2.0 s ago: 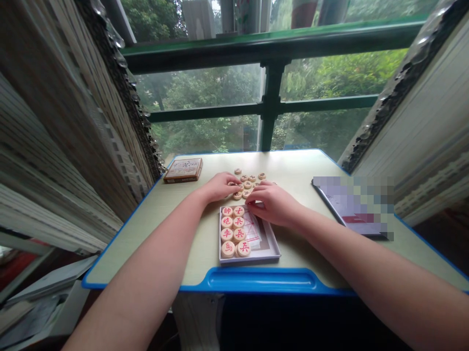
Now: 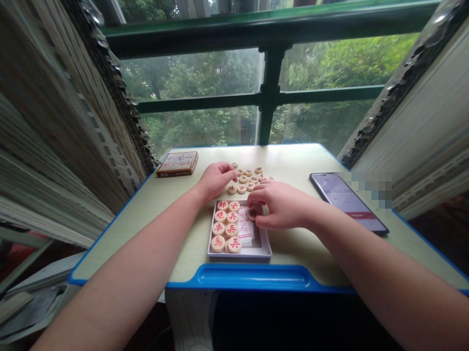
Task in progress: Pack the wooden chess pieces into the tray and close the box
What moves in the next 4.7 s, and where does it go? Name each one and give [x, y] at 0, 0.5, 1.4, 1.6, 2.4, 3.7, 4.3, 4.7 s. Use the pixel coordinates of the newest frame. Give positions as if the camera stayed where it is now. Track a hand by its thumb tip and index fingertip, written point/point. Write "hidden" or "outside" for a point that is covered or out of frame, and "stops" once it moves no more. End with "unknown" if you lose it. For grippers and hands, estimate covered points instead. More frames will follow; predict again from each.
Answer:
left hand: [238, 175]/[236, 178] [244, 182]/[242, 183] [249, 189]/[248, 191] [248, 190]/[247, 191] [241, 184]/[243, 188] [240, 173]/[240, 178] [227, 179]/[238, 175] [226, 187]/[240, 179]
right hand: [256, 218]/[257, 215] [257, 218]/[259, 215] [257, 212]/[257, 211] [257, 210]/[255, 210] [274, 172]/[272, 174] [262, 180]/[256, 180] [264, 183]/[263, 181] [263, 181]/[261, 174]

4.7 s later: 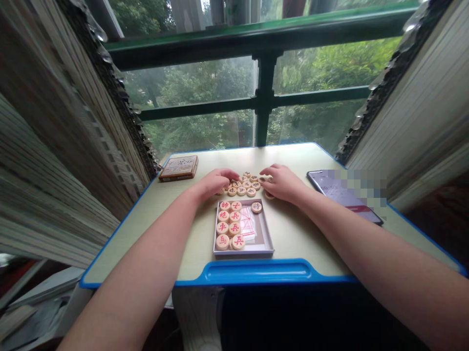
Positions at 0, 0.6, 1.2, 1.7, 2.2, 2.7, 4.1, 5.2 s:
round wooden chess piece, black character: hidden hidden hidden hidden [259, 178] [263, 173] [258, 200] [256, 207]
left hand: [227, 188]/[240, 180] [233, 182]/[241, 178] [261, 206]/[260, 207] [258, 211]/[257, 208] [258, 209]/[256, 208] [256, 213]/[256, 210] [245, 192]/[240, 191] [244, 194]/[239, 193]
right hand: [262, 180]/[260, 174] [257, 182]/[251, 182] [255, 182]/[251, 182] [259, 183]/[253, 182] [259, 182]/[254, 177] [263, 177]/[259, 173] [258, 209]/[257, 207] [255, 211]/[256, 205]

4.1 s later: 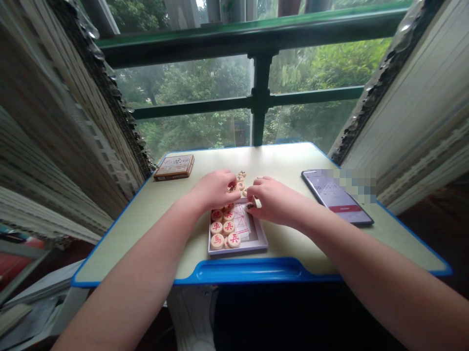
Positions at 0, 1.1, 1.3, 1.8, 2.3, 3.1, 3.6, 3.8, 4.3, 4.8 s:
left hand: [239, 191]/[234, 190] [238, 193]/[233, 192] [237, 193]/[233, 192] [237, 194]/[233, 193] [237, 195]/[232, 195] [248, 202]/[246, 197] [253, 209]/[251, 203] [252, 210]/[251, 202] [252, 208]/[249, 203] [251, 208]/[252, 198]
right hand: [251, 207]/[251, 206] [248, 210]/[249, 204] [249, 209]/[249, 204] [251, 207]/[249, 203] [250, 207]/[250, 203] [261, 175]/[258, 174] [259, 177]/[257, 177] [259, 178]/[256, 177] [271, 164]/[268, 162] [257, 183]/[265, 185]

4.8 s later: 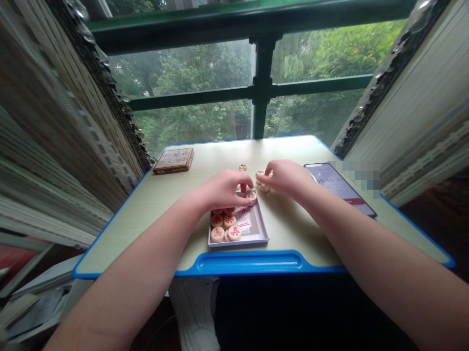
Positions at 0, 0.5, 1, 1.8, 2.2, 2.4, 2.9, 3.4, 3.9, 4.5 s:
round wooden chess piece, black character: [260, 175] [259, 176] [256, 175] [249, 174] [259, 203] [258, 210] [256, 210] [256, 215] [254, 214] [253, 210]
left hand: [253, 202]/[253, 191] [253, 201]/[252, 195] [249, 188]/[246, 184] [253, 179]/[249, 173] [261, 214]/[260, 206] [257, 220]/[257, 213] [251, 218]/[258, 210] [256, 219]/[258, 214] [254, 218]/[248, 216] [255, 213]/[245, 211]
right hand: [259, 177]/[267, 178] [259, 178]/[264, 178] [255, 176]/[261, 175] [243, 170]/[253, 176] [260, 151]/[261, 160] [257, 157]/[259, 166] [257, 162]/[259, 171] stops

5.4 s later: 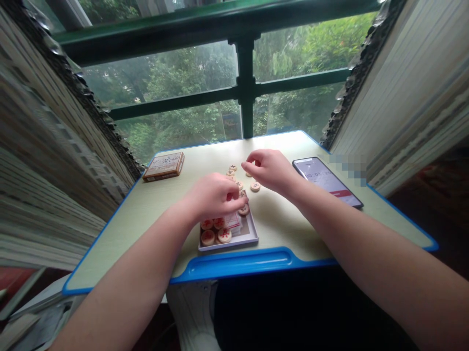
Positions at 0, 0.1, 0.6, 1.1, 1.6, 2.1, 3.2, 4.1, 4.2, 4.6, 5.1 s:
left hand: [246, 200]/[233, 205] [243, 185]/[234, 194] [214, 174]/[215, 170] [220, 178]/[226, 173] [217, 184]/[232, 176] [216, 178]/[227, 173] [216, 173]/[222, 168] [222, 177]/[220, 173] [218, 173]/[219, 170] [220, 183]/[221, 169] [220, 181]/[221, 175]
right hand: [244, 164]/[245, 168] [248, 165]/[249, 170] [251, 170]/[259, 164] [252, 172]/[247, 169] [245, 175]/[242, 173] [244, 175]/[245, 173] [245, 178]/[239, 179] [245, 182]/[235, 186] [244, 183]/[236, 185] [243, 183]/[236, 183] [243, 181]/[237, 181]

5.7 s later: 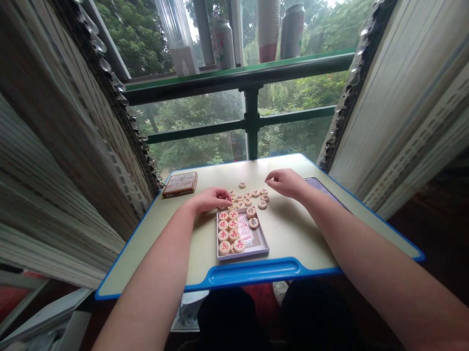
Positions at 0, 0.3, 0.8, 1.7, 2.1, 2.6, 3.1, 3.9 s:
round wooden chess piece, black character: [254, 222] [254, 222] [254, 222] [254, 222] [254, 222] [245, 226] hidden hidden
round wooden chess piece, black character: [265, 198] [265, 198] [265, 195] [255, 209] [258, 221] [253, 222] [247, 222] [251, 223]
left hand: [233, 204]/[231, 202] [232, 200]/[233, 199] [234, 199]/[231, 199] [232, 195]/[229, 197] [230, 193]/[227, 198] [231, 197]/[230, 199] [220, 185]/[223, 191] [225, 193]/[231, 197]
right hand: [270, 181]/[265, 183] [268, 179]/[262, 180] [263, 189]/[268, 190] [254, 213]/[260, 214] [254, 224]/[252, 221] [248, 231]/[245, 219] [246, 230]/[245, 225] [254, 226]/[254, 220]

